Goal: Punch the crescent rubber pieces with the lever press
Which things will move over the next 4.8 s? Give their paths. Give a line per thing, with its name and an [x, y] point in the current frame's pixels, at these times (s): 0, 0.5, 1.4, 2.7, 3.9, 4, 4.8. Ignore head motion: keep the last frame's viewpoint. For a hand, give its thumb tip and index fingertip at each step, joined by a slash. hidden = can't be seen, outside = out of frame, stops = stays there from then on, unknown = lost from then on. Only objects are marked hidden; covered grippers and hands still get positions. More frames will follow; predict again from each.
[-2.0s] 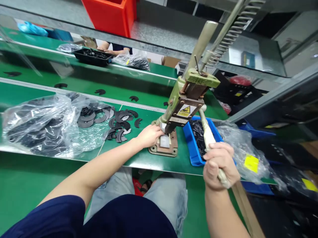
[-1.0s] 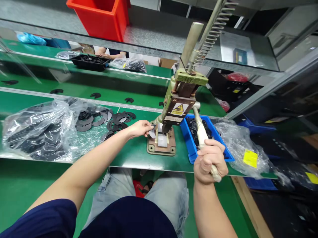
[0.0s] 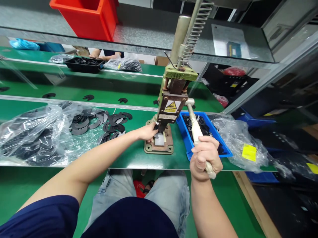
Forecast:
black crescent rubber piece: hidden hidden hidden [136, 121] [147, 130] [148, 127] [154, 130]
left hand: [160, 132]/[159, 127] [160, 130]/[157, 131] [147, 133]/[148, 132] [135, 123]/[133, 122] [150, 135]/[146, 134] [152, 131]/[148, 132] [156, 130]/[154, 132]

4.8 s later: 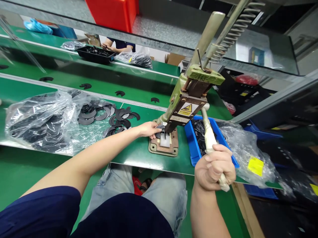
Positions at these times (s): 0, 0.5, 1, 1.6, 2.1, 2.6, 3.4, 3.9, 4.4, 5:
tape-wrapped press lever: [211, 140] [242, 131] [273, 111] stops
small black strip: hidden hidden [160, 148] [163, 160] [164, 157] hidden hidden hidden hidden hidden
black crescent rubber piece: [165, 134] [165, 134] [162, 146] [164, 159] [162, 154] [162, 157] [211, 143] hidden hidden hidden
black crescent rubber piece: [160, 130] [160, 134] [156, 143] [158, 153] [157, 149] [156, 159] [207, 140] [213, 112] hidden hidden
left hand: [163, 131]/[160, 132] [163, 131]/[160, 133] [161, 144]/[154, 148] [165, 156]/[157, 158] [163, 151]/[155, 153] [160, 153]/[150, 155] [148, 153]/[150, 149] [148, 153]/[151, 150] [148, 153]/[149, 150] [148, 155]/[148, 152]
right hand: [218, 166]/[211, 170] [254, 146]/[260, 131] [165, 150]/[169, 144] [162, 157]/[162, 156] [162, 158]/[160, 155] [159, 163]/[157, 159] [221, 140]/[215, 140] [227, 108]/[231, 106] [211, 141]/[213, 138] [211, 150]/[210, 147]

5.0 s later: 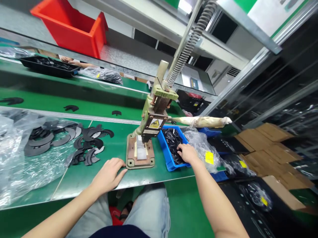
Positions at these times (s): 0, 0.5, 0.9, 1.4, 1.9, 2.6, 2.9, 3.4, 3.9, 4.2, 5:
tape-wrapped press lever: [199, 122] [199, 122] [199, 122] [199, 122] [199, 122] [196, 122] [187, 141] [174, 142] [174, 142] [175, 144] [175, 145]
small black strip: hidden hidden [176, 151] [142, 164] [140, 170] [139, 144] stops
black crescent rubber piece: hidden hidden hidden hidden hidden hidden hidden hidden [116, 132] [132, 140] [139, 146]
left hand: [126, 170]/[125, 167] [126, 170]/[126, 169] [125, 168]/[126, 166] [138, 173]/[139, 165] [138, 175]/[140, 170] [136, 145]/[139, 145] [137, 145]/[140, 146] [118, 133]/[120, 130] [115, 135]/[116, 132] [133, 138]/[128, 141] [141, 143]/[138, 143]
right hand: [179, 151]/[178, 149] [183, 144]/[181, 143] [178, 147]/[177, 148] [149, 161]/[147, 165] [144, 166]/[143, 170] [202, 119]/[198, 120] [187, 146]/[188, 151] [176, 159]/[174, 165] stops

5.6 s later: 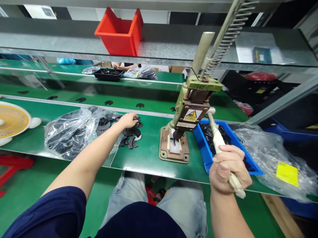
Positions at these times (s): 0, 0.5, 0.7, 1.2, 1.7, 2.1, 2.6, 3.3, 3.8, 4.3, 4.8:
tape-wrapped press lever: [219, 143] [220, 143] [219, 143] [219, 144] [219, 144] [220, 144] [235, 106] stops
small black strip: [173, 139] [173, 139] [173, 139] [173, 139] [171, 141] [169, 144] [166, 147] [169, 170] [168, 162] [159, 155] [157, 152]
black crescent rubber piece: [174, 140] [174, 140] [174, 140] [174, 140] [174, 140] [174, 140] [167, 146] [169, 170] [171, 164] [162, 155] [161, 153]
black crescent rubber piece: [136, 121] [143, 122] [152, 135] [164, 134] [168, 136] [168, 141] [161, 147] [161, 166] [164, 160] [154, 151] [153, 148]
left hand: [138, 122]/[139, 119] [141, 123]/[143, 122] [151, 136]/[152, 134] [167, 137]/[162, 137] [172, 138]/[167, 137] [173, 138]/[167, 139] [166, 144]/[160, 146] [165, 163]/[159, 166] [161, 139]/[156, 141] [156, 129]/[154, 134] [159, 133]/[154, 138]
right hand: [222, 163]/[218, 168] [222, 163]/[219, 169] [222, 164]/[219, 169] [222, 164]/[219, 169] [224, 165]/[218, 169] [230, 163]/[223, 167] [195, 149]/[203, 141] [164, 169]/[166, 168] [168, 168]/[166, 163] [158, 158]/[157, 154] [158, 155]/[155, 151]

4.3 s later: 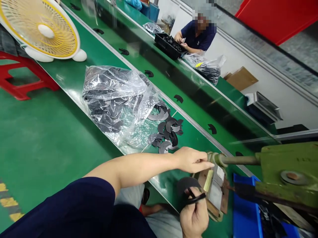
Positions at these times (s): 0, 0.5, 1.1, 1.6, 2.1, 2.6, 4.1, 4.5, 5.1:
small black strip: [192, 194] [192, 191] [199, 199] hidden hidden hidden hidden hidden hidden
black crescent rubber piece: [196, 199] [197, 196] [202, 203] [204, 201] [205, 198] [207, 196] hidden hidden hidden
black crescent rubber piece: [187, 183] [188, 180] [192, 186] [195, 195] [191, 191] [197, 190] hidden hidden hidden
left hand: [215, 169]/[201, 167] [217, 178]/[201, 174] [218, 172]/[202, 169] [212, 202]/[192, 181] [207, 193]/[190, 181] [217, 193]/[197, 178] [200, 181]/[188, 179] [203, 172]/[191, 173] [205, 175]/[193, 171]
right hand: [190, 201]/[189, 190] [192, 196]/[190, 186] [198, 203]/[194, 194] [198, 196]/[196, 191] [192, 192]/[193, 186] [203, 195]/[203, 190] outside outside/[315, 233] outside

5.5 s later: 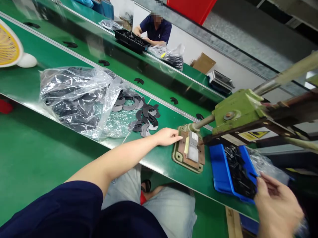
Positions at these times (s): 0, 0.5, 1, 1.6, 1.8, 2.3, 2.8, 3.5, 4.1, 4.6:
tape-wrapped press lever: [306, 145] [306, 145] [306, 145] [306, 145] [306, 145] outside [257, 169] [254, 168] [249, 168] [247, 167]
small black strip: [256, 176] [199, 178] [197, 195] [201, 197] [196, 161] [198, 149] [197, 148] [198, 148] [198, 148] hidden
black crescent rubber piece: hidden hidden hidden hidden hidden hidden hidden [149, 108] [190, 143] [190, 146]
left hand: [182, 137]/[173, 140] [189, 180]/[192, 175] [187, 195]/[193, 190] [190, 192]/[192, 190] [187, 158]/[188, 156] [189, 146]/[191, 146] [190, 145]/[193, 144] [152, 108]/[149, 106] [195, 143]/[187, 142] [197, 146]/[193, 142]
right hand: [255, 176]/[260, 172] [198, 182]/[202, 176] [197, 194]/[201, 186] [200, 196]/[202, 187] [273, 212]/[296, 201] unknown

